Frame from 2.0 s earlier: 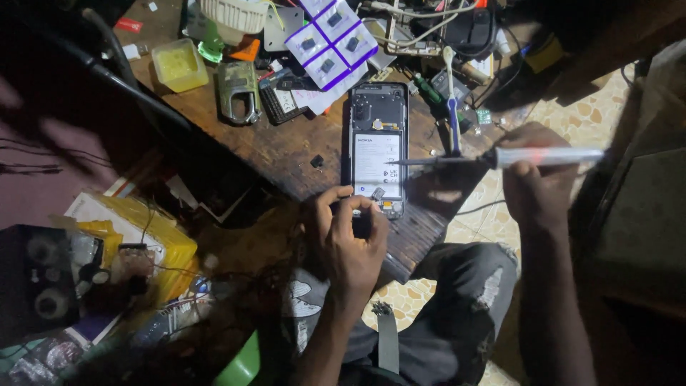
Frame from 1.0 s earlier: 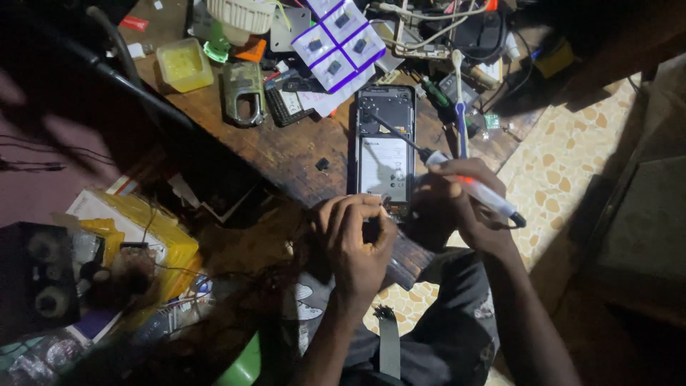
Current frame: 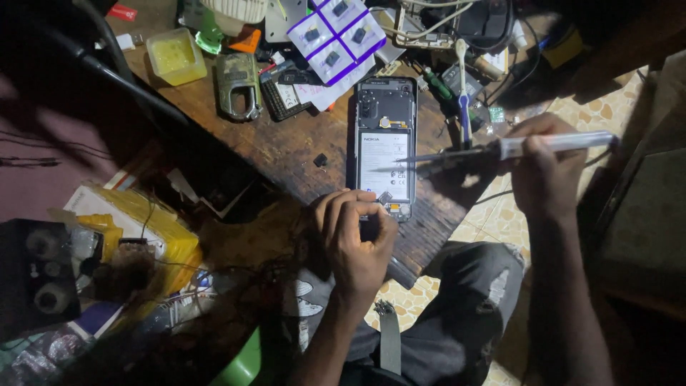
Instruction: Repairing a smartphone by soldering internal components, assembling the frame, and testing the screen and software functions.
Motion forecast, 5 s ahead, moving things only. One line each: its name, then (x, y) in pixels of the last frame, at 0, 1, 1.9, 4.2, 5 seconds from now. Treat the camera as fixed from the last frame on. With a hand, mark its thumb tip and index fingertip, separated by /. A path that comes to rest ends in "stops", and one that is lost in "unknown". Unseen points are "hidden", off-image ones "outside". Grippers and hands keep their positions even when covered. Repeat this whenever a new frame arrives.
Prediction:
soldering iron: (506, 149) (483, 156) (484, 156) hidden hidden
opened Nokia smartphone: (385, 148) (385, 146) (386, 147) (381, 153) (377, 169)
left hand: (378, 210)/(376, 213) (379, 208)/(376, 210) (379, 208)/(376, 210) (370, 215)/(372, 216) (346, 223)/(353, 211)
right hand: (527, 143)/(520, 145) (490, 144)/(486, 155) (493, 144)/(487, 152) outside (396, 234)/(406, 217)

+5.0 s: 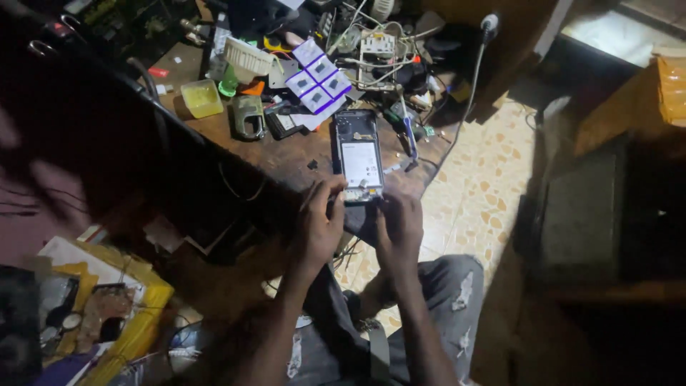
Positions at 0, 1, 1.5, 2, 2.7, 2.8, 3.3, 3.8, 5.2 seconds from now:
left hand: (342, 196)/(347, 185) (354, 197)/(358, 183) (353, 197)/(358, 185) (355, 194)/(358, 189) (360, 193)/(361, 189) (360, 193)/(361, 188) (357, 195)/(363, 189) (358, 195)/(364, 184) (361, 200)/(363, 190)
right hand: (378, 208)/(384, 192) (371, 195)/(362, 177) (374, 197)/(364, 183) (383, 204)/(375, 189) (382, 204)/(376, 192) (381, 204)/(376, 192) (381, 202)/(376, 191) (380, 194)/(387, 171) (379, 192)/(381, 184)

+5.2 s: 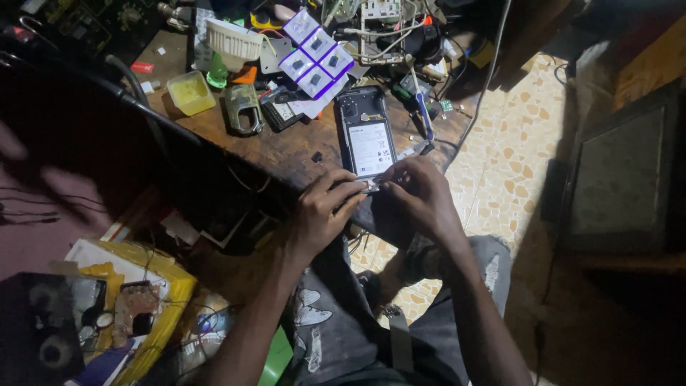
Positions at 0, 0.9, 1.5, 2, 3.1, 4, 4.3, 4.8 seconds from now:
opened Nokia smartphone: (368, 139) (366, 140) (363, 137) (361, 134) (367, 132) (364, 136) (347, 144) (319, 139)
left hand: (367, 196)/(368, 185) (365, 194)/(367, 185) (353, 196)/(359, 186) (345, 197)/(352, 188) (342, 157)/(340, 150) (327, 137)/(344, 137) (333, 132)/(345, 126) (285, 132)/(321, 109)
right hand: (386, 186)/(389, 177) (386, 178)/(395, 157) (352, 163)/(396, 151) (338, 153)/(393, 128) (342, 154)/(396, 134) (340, 164)/(397, 136) (327, 178)/(381, 144) (397, 120)/(405, 109)

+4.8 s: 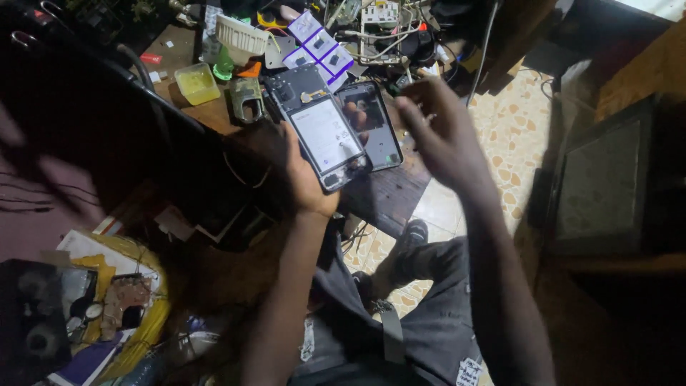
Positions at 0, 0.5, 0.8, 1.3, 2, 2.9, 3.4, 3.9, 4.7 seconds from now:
opened Nokia smartphone: (318, 128) (302, 141) (286, 173) (340, 209) (312, 180) (308, 164) (339, 171) (345, 178) (363, 188)
small black plastic phone part: (290, 91) (290, 91) (290, 91) (290, 91) hidden (325, 145) (343, 221) (360, 229) hidden
left hand: (287, 119)/(321, 100) (271, 136)/(312, 113) (252, 174)/(295, 145) (304, 203)/(353, 182) (281, 177)/(318, 151) (275, 149)/(313, 136) (303, 155)/(353, 148) (320, 165)/(345, 156) (367, 196)/(383, 169)
right hand: (392, 107)/(399, 99) (461, 115)/(436, 117) (474, 132)/(445, 112) (418, 135)/(399, 138) (327, 97)/(317, 91) (320, 153)/(314, 134) (350, 230)/(351, 218) (368, 239)/(360, 227) (407, 238)/(400, 236)

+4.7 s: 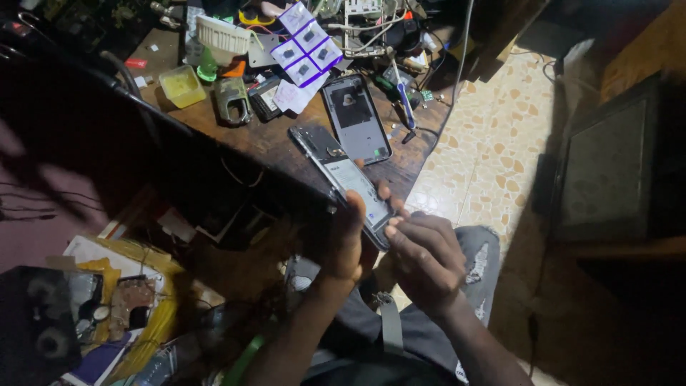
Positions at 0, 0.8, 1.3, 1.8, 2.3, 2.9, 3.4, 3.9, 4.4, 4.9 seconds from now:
opened Nokia smartphone: (345, 184) (346, 184) (368, 186) (376, 193) (394, 192) (438, 224) (466, 239) (482, 251) (478, 259) (479, 261)
left hand: (349, 192)/(368, 164) (403, 224)/(356, 167) (401, 231)/(383, 167) (405, 238)/(390, 171) (446, 270)/(389, 174) (448, 299)/(406, 199) (476, 320)/(434, 205) (472, 307)/(450, 223) (466, 326)/(446, 233) (464, 330)/(446, 234)
right hand: (391, 233)/(382, 231) (400, 242)/(403, 240) (403, 255)/(420, 252) (410, 261)/(418, 257) (426, 270)/(430, 264) (467, 250)/(455, 240) (486, 257)/(479, 255) (477, 286)/(477, 255) (472, 292)/(475, 254) (467, 294)/(472, 255)

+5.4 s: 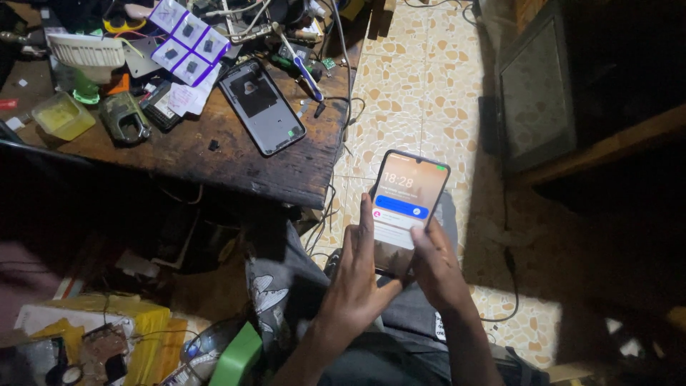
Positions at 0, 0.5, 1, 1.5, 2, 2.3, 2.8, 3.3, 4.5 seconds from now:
opened Nokia smartphone: (404, 211) (398, 212) (396, 213) (395, 217) (391, 215) (388, 212) (359, 193) (300, 134) (293, 129)
left hand: (400, 282)/(365, 196) (395, 284)/(358, 198) (401, 284)/(354, 199) (408, 286)/(352, 204) (395, 280)/(349, 210) (399, 282)/(345, 202) (376, 257)/(313, 187) (336, 196)/(256, 133) (324, 190)/(250, 128)
right hand: (410, 234)/(399, 204) (382, 274)/(392, 210) (385, 256)/(391, 211) (394, 261)/(404, 205) (381, 242)/(387, 206) (386, 253)/(392, 204) (353, 231)/(361, 183) (301, 174)/(305, 129) (303, 175)/(302, 103)

